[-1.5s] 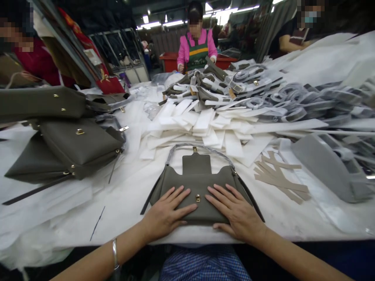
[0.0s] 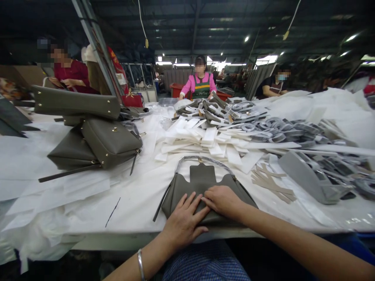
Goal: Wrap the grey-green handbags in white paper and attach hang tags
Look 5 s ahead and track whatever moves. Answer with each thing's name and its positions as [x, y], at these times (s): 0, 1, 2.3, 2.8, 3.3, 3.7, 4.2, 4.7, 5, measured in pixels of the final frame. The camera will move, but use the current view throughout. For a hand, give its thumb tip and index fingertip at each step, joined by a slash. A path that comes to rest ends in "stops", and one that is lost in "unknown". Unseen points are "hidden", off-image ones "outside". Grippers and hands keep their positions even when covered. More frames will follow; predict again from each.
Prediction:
grey-green handbag: [205, 195] [207, 199] [198, 191] [201, 194] [206, 196] [211, 199] [180, 192] [186, 192] [181, 194]
white paper sheet: hidden hidden hidden [155, 127] [153, 128] [193, 164] [217, 201] [218, 202] [215, 188]
left hand: [206, 231]/[211, 207] [206, 229]/[210, 208] [209, 212]/[212, 205] unknown
right hand: [203, 198]/[208, 202] [212, 182]/[210, 188] [148, 145]/[151, 146] [149, 144]/[153, 144] [158, 131]/[160, 134] [220, 161]/[227, 166] [235, 216]/[213, 189] [241, 201]/[224, 192] [217, 209]/[204, 192]

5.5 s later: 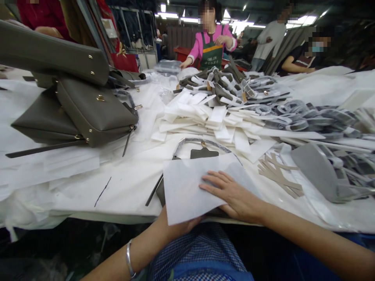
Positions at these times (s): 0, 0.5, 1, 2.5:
grey-green handbag: [202, 156] [206, 187] stops
white paper sheet: [202, 187] [206, 186] [208, 184] [208, 181]
left hand: [200, 215]/[205, 197] [200, 217]/[203, 198] [215, 232]/[217, 222] [204, 203]/[208, 184]
right hand: [217, 205]/[200, 187] [216, 211]/[198, 187] [213, 209]/[200, 187] [219, 201]/[210, 197]

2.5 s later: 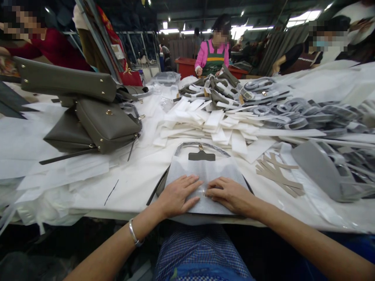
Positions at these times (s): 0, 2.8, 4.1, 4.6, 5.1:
grey-green handbag: [203, 185] hidden hidden [202, 168] [204, 176]

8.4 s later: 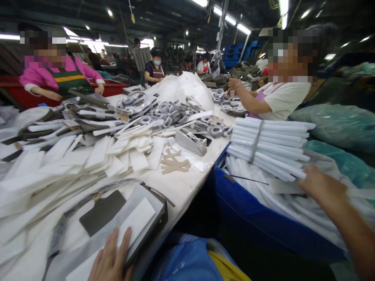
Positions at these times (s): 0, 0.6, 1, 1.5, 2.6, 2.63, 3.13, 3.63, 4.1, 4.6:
grey-green handbag: [114, 238] [110, 242] [107, 248] [106, 249] [112, 242] [111, 242] [106, 248] [113, 241] [103, 242] [102, 226]
white paper sheet: [114, 230] [110, 233] [109, 236] [104, 238] [107, 234] [107, 235] [102, 236] [112, 237] [100, 242] [102, 223]
flat white foam strip: [117, 238] [121, 235] [123, 236] [128, 236] [134, 231] [135, 230] [138, 230] [160, 155] [159, 159] [159, 159]
white foam tube: [290, 187] [141, 265] hidden hidden hidden hidden hidden hidden hidden hidden
left hand: [126, 259]/[130, 233] [125, 260]/[129, 226] [123, 270]/[128, 230] [129, 259]/[133, 229] [134, 251]/[141, 226] [135, 250]/[141, 226] [139, 248]/[139, 227] [135, 252]/[142, 226] [100, 263]/[113, 237] [81, 243]/[91, 224]
right hand: [297, 174]/[302, 171] [162, 247]/[150, 248] [135, 269]/[121, 272] [158, 222]/[138, 228] [118, 204]/[112, 206] [112, 210]/[106, 213] [144, 238]/[129, 224] [131, 195]/[120, 189] [132, 245]/[112, 236] [129, 216]/[115, 214]

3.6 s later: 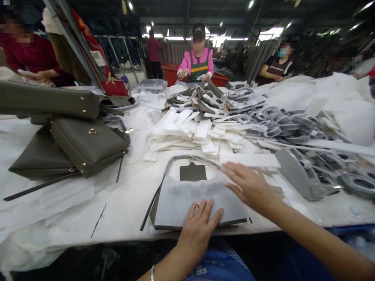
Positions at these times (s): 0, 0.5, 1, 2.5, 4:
grey-green handbag: [197, 200] [195, 195] [195, 184] [197, 195] [197, 199]
white paper sheet: [197, 197] [194, 193] [195, 182] [202, 195] [178, 197]
left hand: [208, 223]/[222, 211] [200, 210]/[206, 200] [187, 185]/[194, 178] [197, 212]/[199, 190] [193, 221]/[205, 215]
right hand: [229, 182]/[222, 170] [208, 216]/[199, 197] [210, 192]/[202, 182] [203, 183]/[208, 181] [206, 203]/[193, 198]

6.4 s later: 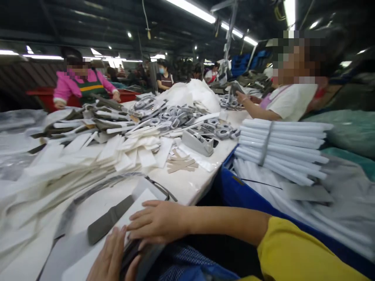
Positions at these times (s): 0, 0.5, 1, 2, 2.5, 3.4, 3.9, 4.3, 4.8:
grey-green handbag: [108, 234] [109, 237] [109, 240] [103, 247] [108, 237] [111, 236] [104, 241] [105, 238] [98, 241]
white paper sheet: [79, 246] [78, 248] [77, 249] [59, 267] [74, 249] [71, 249] [64, 256] [65, 253] [52, 263]
flat white foam strip: [114, 238] [115, 237] [117, 236] [119, 237] [116, 241] [119, 238] [117, 235] [103, 237] [94, 239]
white foam tube: hidden hidden hidden hidden hidden hidden [161, 206] [142, 222] [128, 226]
white foam tube: hidden [288, 165] [259, 180] [207, 164] [281, 166] [253, 175] stops
right hand: [138, 244]/[132, 235] [293, 153]/[290, 153] [292, 201]/[280, 183] [227, 173]/[222, 163] [276, 173]/[276, 159] [171, 207]/[167, 205] [155, 208]/[154, 205] [155, 205]/[152, 203] [198, 160]/[196, 160]

